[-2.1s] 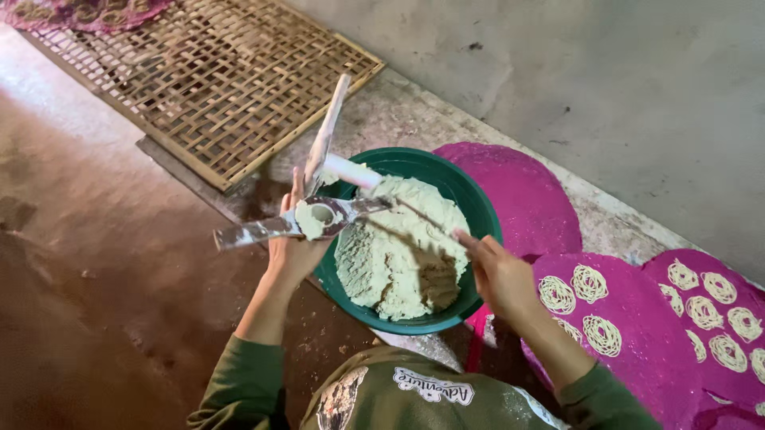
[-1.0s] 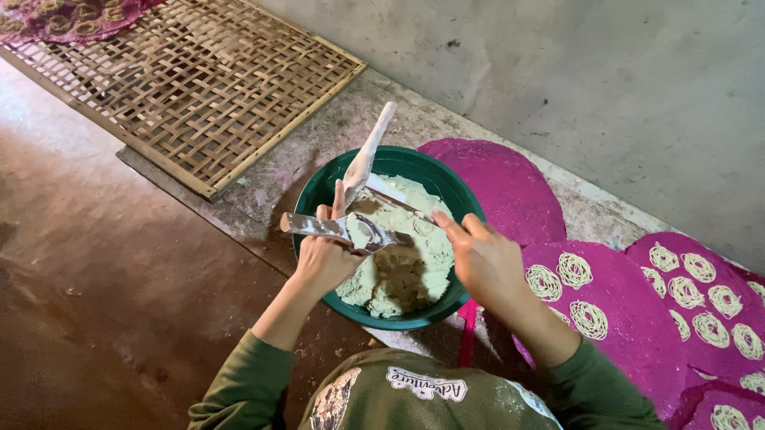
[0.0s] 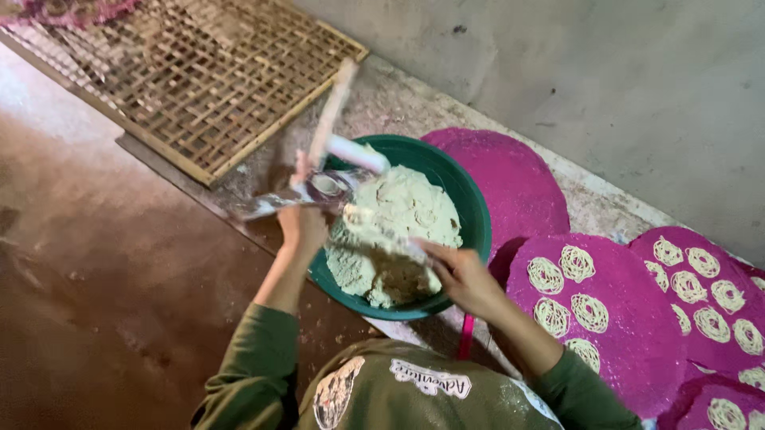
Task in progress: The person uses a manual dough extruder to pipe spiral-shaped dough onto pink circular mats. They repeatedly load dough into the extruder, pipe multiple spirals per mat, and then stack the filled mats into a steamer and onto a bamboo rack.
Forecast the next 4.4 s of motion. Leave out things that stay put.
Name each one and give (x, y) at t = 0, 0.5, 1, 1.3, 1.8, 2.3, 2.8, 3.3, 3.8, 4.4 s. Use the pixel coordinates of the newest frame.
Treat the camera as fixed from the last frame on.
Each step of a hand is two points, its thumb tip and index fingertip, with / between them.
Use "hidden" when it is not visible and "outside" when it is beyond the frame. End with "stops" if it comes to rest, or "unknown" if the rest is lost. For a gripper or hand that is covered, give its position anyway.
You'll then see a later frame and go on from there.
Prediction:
wooden dough extruder: (323, 185) (286, 166) (300, 173) (321, 186) (384, 229) (376, 210) (358, 183) (378, 171) (411, 210) (394, 212)
thin dough knife: (394, 241) (354, 200) (387, 275) (426, 252) (421, 234) (438, 212) (383, 178) (422, 214) (506, 227) (417, 231)
left hand: (303, 165)/(317, 168) (308, 171)/(268, 133) (324, 176)/(281, 139) (345, 193)/(304, 147) (382, 257)/(397, 215) (396, 232)/(391, 183) (376, 190)/(346, 146) (396, 195)/(359, 140) (428, 227)/(422, 178) (400, 230)/(394, 182)
right hand: (427, 261)/(409, 237) (391, 205)/(372, 190) (408, 272)/(383, 258) (452, 251)/(438, 249) (436, 246)/(429, 233) (478, 210)/(469, 207) (460, 203)/(425, 177) (451, 227)/(436, 203) (453, 227)/(450, 218) (446, 226)/(443, 219)

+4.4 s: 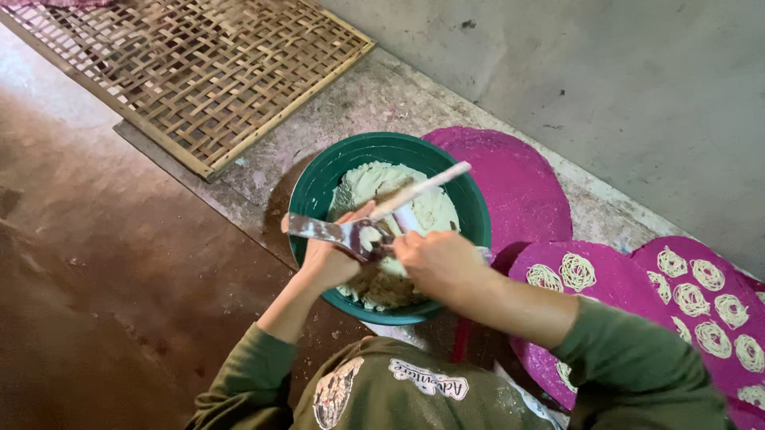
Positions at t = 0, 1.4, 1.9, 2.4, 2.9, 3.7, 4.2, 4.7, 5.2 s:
wooden dough extruder: (368, 233) outside (760, 419) outside outside (697, 331) (694, 331) (707, 352) outside
thin dough knife: (394, 248) (350, 242) stops
pink round mat with dough spirals: (588, 293) (588, 293) (588, 293) (576, 325) (570, 316) (579, 304) stops
left hand: (372, 251)/(370, 203) outside (681, 405)/(697, 341) (552, 349)/(530, 311) (575, 249)/(567, 216) (636, 227)/(652, 231) (641, 227)/(657, 235) (666, 248)/(691, 279) (618, 354)/(633, 328)
right hand: (413, 254)/(411, 247) outside outside outside outside (734, 381)/(688, 420) (738, 382)/(693, 427) (753, 402)/(707, 429) outside

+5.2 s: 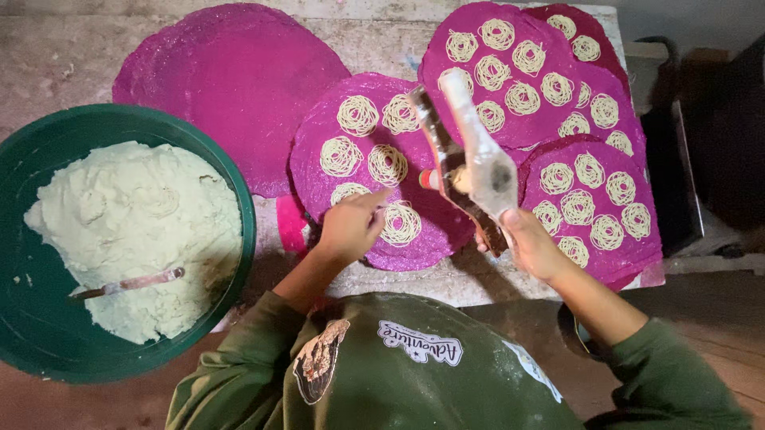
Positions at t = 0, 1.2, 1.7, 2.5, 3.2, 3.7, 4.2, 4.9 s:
wooden dough extruder: (478, 177) (446, 234) (400, 209) (409, 201) (446, 186) (455, 175) (448, 146) (459, 144)
pink round mat with dough spirals: (385, 171) (394, 185) (381, 182) stops
left hand: (385, 218)/(388, 186) (285, 213)/(292, 166) (295, 140)/(312, 154) (309, 137)/(330, 149) (369, 219)/(368, 186) (358, 94)/(381, 115) (354, 74)/(373, 97) (378, 86)/(411, 98)
right hand: (512, 212)/(478, 227) (494, 263)/(452, 279) (439, 231)/(451, 260) (445, 219)/(462, 250) (475, 215)/(474, 233) (495, 193)/(496, 235) (484, 165)/(499, 196) (496, 165)/(508, 195)

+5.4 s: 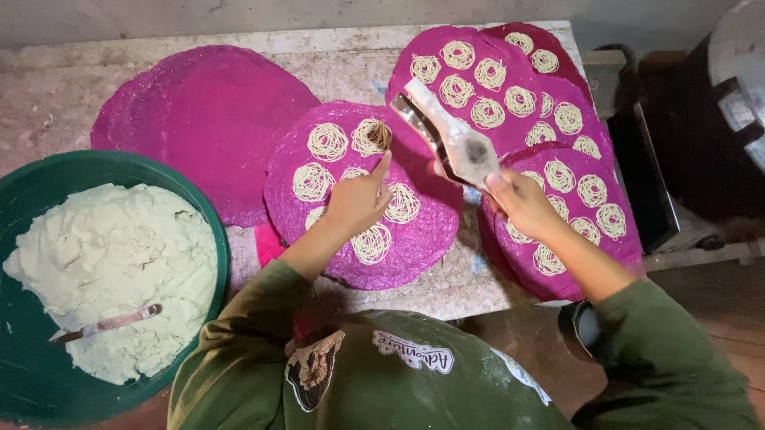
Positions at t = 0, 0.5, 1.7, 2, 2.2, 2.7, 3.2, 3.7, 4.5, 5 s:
wooden dough extruder: (464, 149) (438, 139) (449, 116) (473, 109) (471, 127) outside outside outside outside outside
thin dough knife: (108, 324) (108, 324) (108, 324) (108, 324) (108, 324) (108, 324) (108, 324) (108, 324) (73, 324) (100, 296)
left hand: (388, 175)/(385, 150) (335, 66)/(361, 95) (387, 95)/(410, 130) (408, 144)/(393, 120) (398, 177)/(400, 134) outside outside outside outside outside
right hand: (490, 176)/(487, 197) (469, 153)/(472, 174) (481, 132)/(481, 151) (498, 136)/(496, 155) (492, 170)/(491, 173) outside outside outside outside outside

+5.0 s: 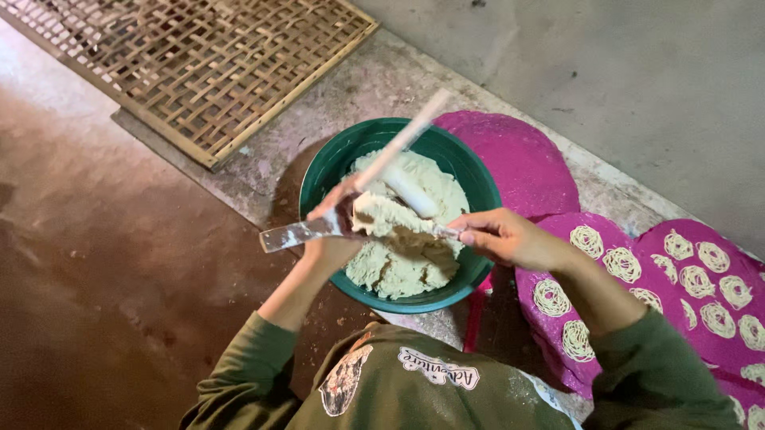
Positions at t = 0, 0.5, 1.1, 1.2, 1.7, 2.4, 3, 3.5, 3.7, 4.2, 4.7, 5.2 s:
wooden dough extruder: (353, 209) (384, 230) (370, 215) (352, 205) (359, 184) (377, 219) (513, 289) (626, 390) (654, 429) outside (716, 409) (716, 403)
thin dough knife: (424, 225) (425, 240) (425, 224) (423, 201) (433, 222) (474, 243) (373, 265) stops
pink round mat with dough spirals: (598, 293) (598, 293) (598, 293) (598, 293) (598, 293) (598, 293) (598, 293) (598, 293) (598, 293) (608, 317) (642, 328) (642, 328)
left hand: (375, 219)/(357, 175) (408, 248)/(401, 214) (383, 222)/(377, 189) (371, 212)/(369, 184) (374, 201)/(335, 150) (379, 226)/(374, 175) (474, 315)/(498, 286) (587, 384)/(593, 356) outside/(654, 417) outside (676, 293)/(683, 308) (669, 282)/(677, 302)
right hand: (461, 237)/(445, 233) (460, 246)/(446, 240) (463, 239)/(449, 228) (462, 222)/(447, 202) (449, 246)/(438, 225) (421, 241)/(417, 226) (636, 275)/(571, 210) outside outside outside outside outside

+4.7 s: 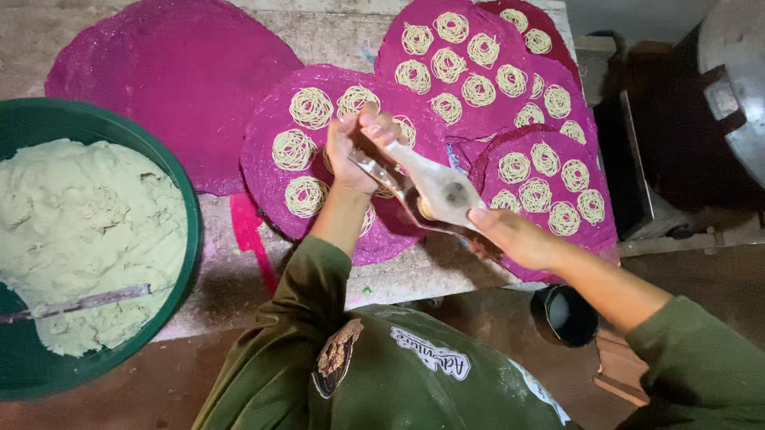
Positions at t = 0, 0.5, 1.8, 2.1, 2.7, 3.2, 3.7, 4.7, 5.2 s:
wooden dough extruder: (436, 195) (434, 191) (446, 198) (443, 155) (431, 154) (451, 145) (461, 96) (164, 121) (164, 121)
pink round mat with dough spirals: (347, 164) (347, 164) (347, 164) (347, 164) (347, 164) (347, 164) (347, 164) (347, 164) (306, 198)
left hand: (348, 116)/(362, 127) (343, 106)/(358, 123) (347, 126)/(394, 125) (353, 62)/(378, 87) (341, 58)/(371, 85) (379, 86)/(411, 110) (372, 180)/(367, 158) (235, 313)/(239, 289) (383, 287)/(387, 270)
right hand: (473, 212)/(473, 249) (467, 211)/(469, 237) (490, 217)/(472, 256) (481, 168)/(487, 202) (473, 165)/(478, 200) (492, 162)/(497, 190) (489, 131)/(490, 145) (205, 214)/(203, 185) (516, 374)/(523, 363)

